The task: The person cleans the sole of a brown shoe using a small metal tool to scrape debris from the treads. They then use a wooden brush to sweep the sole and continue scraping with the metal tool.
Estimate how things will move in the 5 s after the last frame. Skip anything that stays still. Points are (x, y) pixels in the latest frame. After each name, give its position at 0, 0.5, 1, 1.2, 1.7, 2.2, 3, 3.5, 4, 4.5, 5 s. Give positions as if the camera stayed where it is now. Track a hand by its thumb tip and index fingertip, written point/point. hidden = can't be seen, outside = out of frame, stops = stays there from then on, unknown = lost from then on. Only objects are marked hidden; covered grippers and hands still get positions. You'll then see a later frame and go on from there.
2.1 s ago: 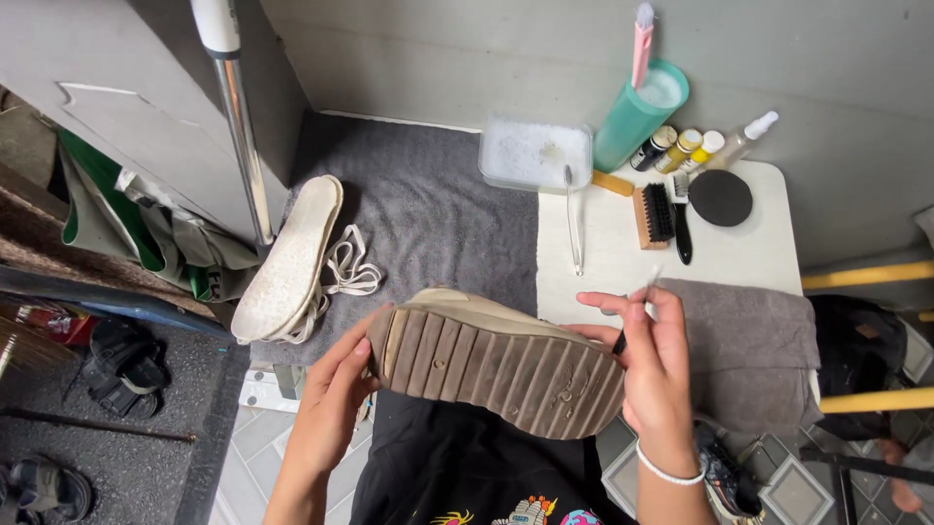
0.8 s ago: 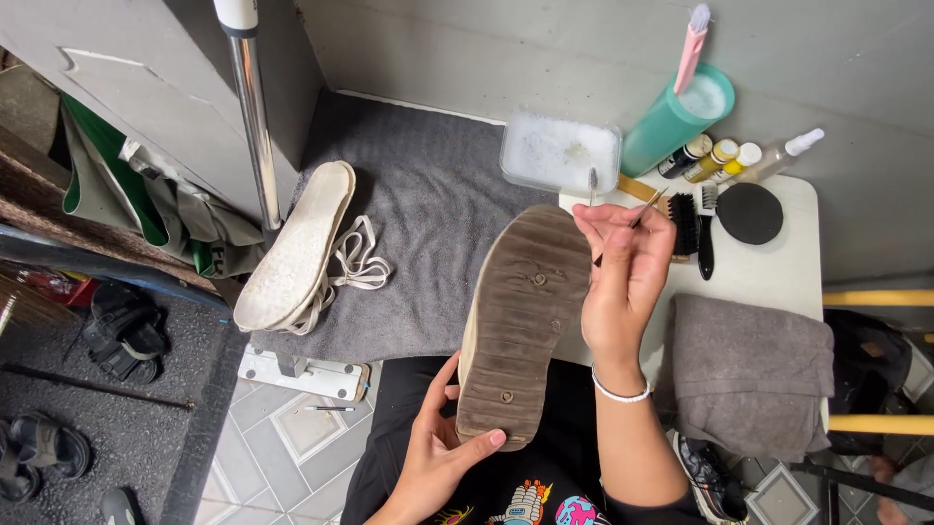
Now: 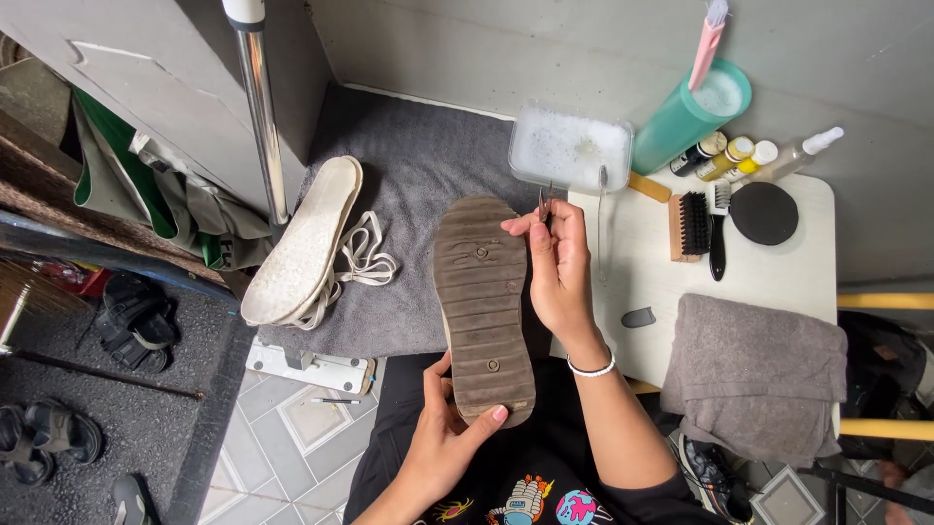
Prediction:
small black-handled metal snips: (544, 211) (537, 217) (553, 239) (541, 236) (532, 234) (535, 238) stops
left hand: (501, 412)/(456, 352) (430, 265)/(428, 250) (479, 233)/(486, 236) (477, 233)/(479, 232) (476, 231)/(474, 234) (481, 233)/(478, 235) (481, 231)/(479, 236) (479, 235)/(483, 236) stops
right hand: (541, 226)/(537, 213) (537, 226)/(527, 217) (551, 247)/(544, 224) (544, 240)/(533, 225) (520, 238)/(514, 231) (521, 243)/(518, 236) stops

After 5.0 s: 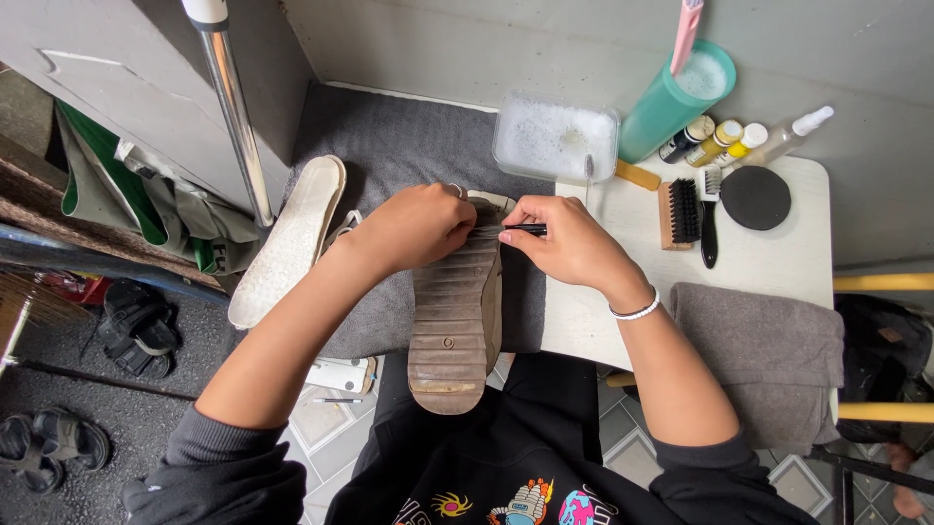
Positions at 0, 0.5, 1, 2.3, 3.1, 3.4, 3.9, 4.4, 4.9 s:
small black-handled metal snips: (524, 227) (517, 226) (520, 227) (517, 225) (512, 225) (514, 227) (515, 226) (548, 267) (540, 283)
left hand: (458, 231)/(463, 229) (457, 230)/(465, 228) (455, 228)/(460, 229) (455, 225)/(457, 228) (455, 225)/(457, 229) (454, 224)/(455, 230) (441, 218)/(435, 215) (170, 378)/(121, 359) (440, 328)/(439, 304)
right hand: (510, 234)/(508, 229) (503, 234)/(503, 230) (510, 236)/(508, 228) (504, 234)/(503, 229) (500, 231)/(501, 228) (502, 233)/(502, 230) (503, 229)/(503, 221) (542, 271)/(544, 262) (543, 293)/(534, 286)

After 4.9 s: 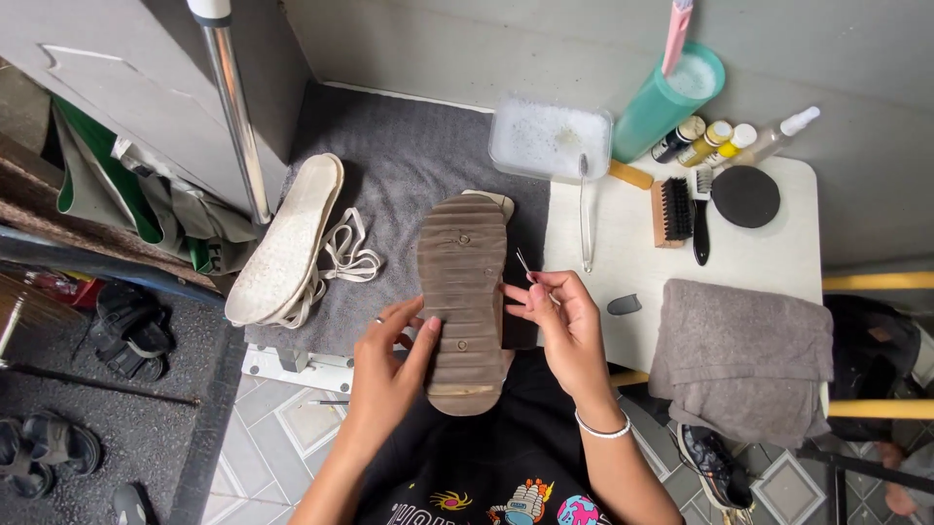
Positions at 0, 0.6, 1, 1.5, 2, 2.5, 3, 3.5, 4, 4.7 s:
brown-soled shoe: (466, 303) (497, 313) stops
small black-handled metal snips: (534, 279) (552, 307) (571, 286) (576, 250) (557, 256) (549, 264) (552, 259) (547, 262) (545, 265) (570, 266)
left hand: (435, 323)/(435, 300) (492, 366)/(455, 321) (490, 352)/(438, 282) (501, 262)/(496, 269) (492, 254)/(492, 259) (496, 254)/(488, 258) (499, 254)/(490, 257) (502, 255)/(493, 258) (502, 255)/(496, 255) (263, 366)/(225, 342)
right hand: (537, 288)/(528, 282) (556, 324)/(555, 312) (569, 295)/(566, 276) (573, 256)/(568, 242) (557, 261)/(547, 246) (542, 270)/(539, 261) (549, 268)/(546, 255) (538, 269)/(535, 259) (535, 271)/(532, 264) (563, 278)/(559, 262)

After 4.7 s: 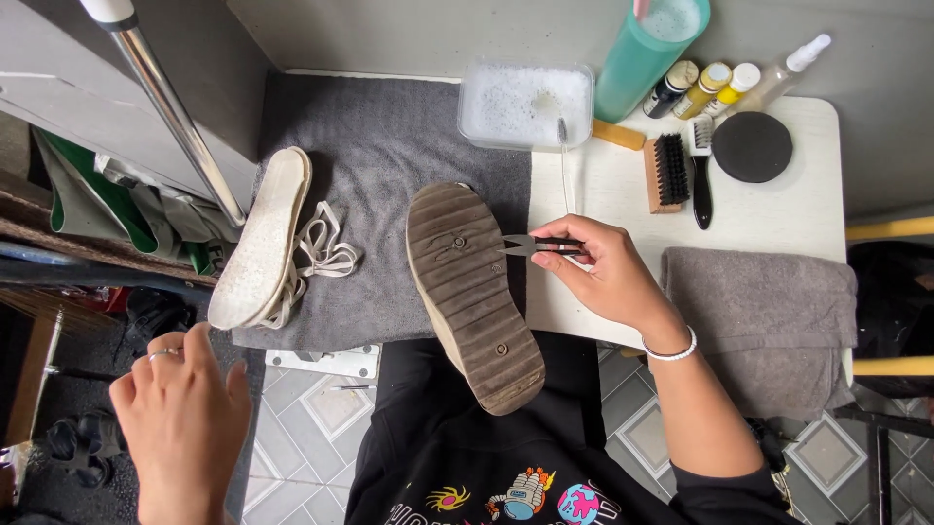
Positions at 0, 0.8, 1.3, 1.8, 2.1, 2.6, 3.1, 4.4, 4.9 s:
brown-soled shoe: (471, 296) (474, 298) (467, 298) (466, 298) (467, 298) (455, 299) (442, 298) stops
small black-handled metal snips: (544, 245) (523, 231) (510, 235) (503, 238) (505, 238) (506, 238) (495, 239) (457, 237) (463, 235)
left hand: (241, 371)/(199, 351) (454, 251)/(451, 259) (440, 249)/(440, 251) (441, 249)/(443, 247) (444, 254)/(446, 254) (426, 233)/(414, 233) (418, 259)/(412, 258) (410, 256)/(410, 261) (410, 253)/(401, 256)
right hand: (538, 259)/(533, 242) (521, 239)/(515, 225) (508, 243)/(501, 231) (494, 244)/(491, 234) (492, 247)/(493, 239) (505, 250)/(500, 238) (494, 252)/(490, 237) (458, 239)/(468, 242) (464, 238)/(473, 244)

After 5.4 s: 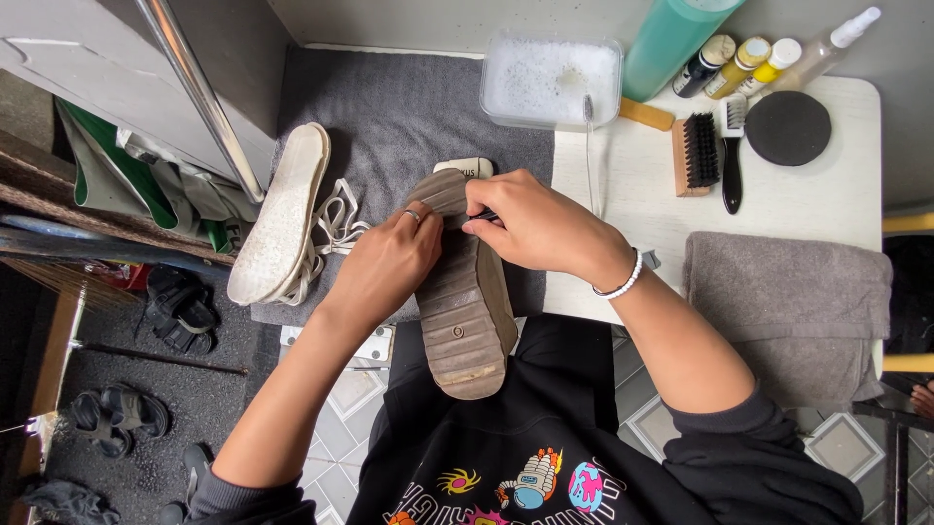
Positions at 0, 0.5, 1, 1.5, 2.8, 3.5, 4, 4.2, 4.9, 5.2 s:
brown-soled shoe: (457, 281) (458, 282) (460, 282) (471, 281) (464, 275) (484, 275) (484, 304) (487, 318) (479, 248) (459, 240)
small black-handled metal snips: (482, 216) (488, 219) (510, 221) (524, 224) (538, 241) (555, 221) (549, 232) (547, 241) (534, 195) (509, 189)
left hand: (434, 235)/(425, 238) (425, 229)/(420, 227) (399, 228)/(404, 228) (276, 420)/(228, 385) (401, 268)/(398, 216) (422, 258)/(488, 256) (415, 295)/(485, 293) (437, 310)/(489, 280) (428, 248)/(421, 166) (404, 231)/(416, 174)
right hand: (478, 221)/(486, 226) (485, 223)/(491, 222) (477, 247)/(507, 215) (498, 245)/(519, 222) (510, 248)/(479, 248) (540, 230)/(525, 195) (532, 254)/(510, 237) (526, 250)/(510, 264) (502, 198)/(514, 180) (455, 179)/(490, 181)

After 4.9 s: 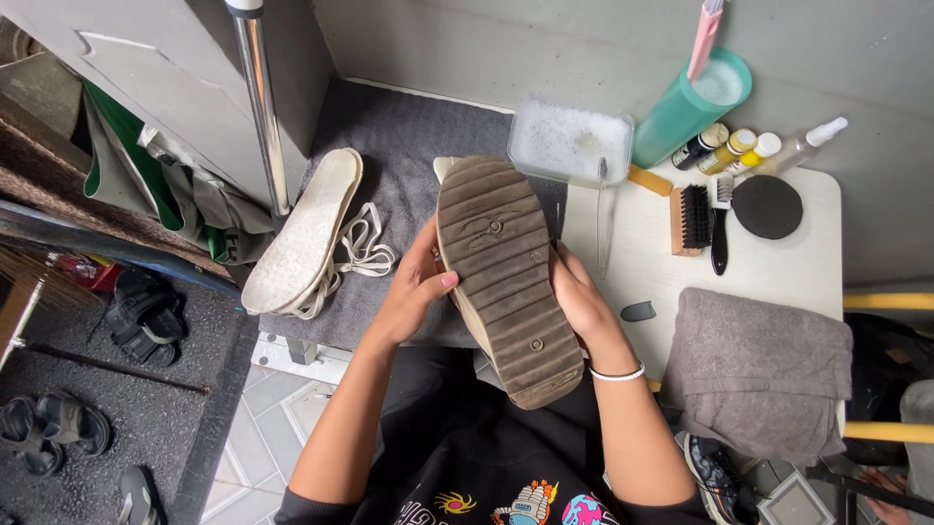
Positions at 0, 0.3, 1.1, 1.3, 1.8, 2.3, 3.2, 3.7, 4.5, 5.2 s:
brown-soled shoe: (504, 279) (484, 270) (489, 272) (495, 272) (499, 270) (510, 266) (506, 271) stops
small black-handled metal snips: (558, 236) (537, 228) (581, 294) (612, 297) (612, 292) (596, 240) (517, 211) stops
left hand: (460, 273)/(456, 198) (435, 256)/(446, 205) (439, 249)/(452, 223) (453, 245)/(453, 220) (457, 247)/(414, 202) (464, 226)/(475, 207) (462, 211)/(459, 213) stops
right hand: (533, 235)/(536, 221) (496, 213)/(515, 219) (549, 317)/(559, 287) (565, 316)/(590, 292) (590, 295)/(593, 308) (594, 239)/(580, 239) (518, 217)/(510, 209) (508, 218)/(503, 211) stops

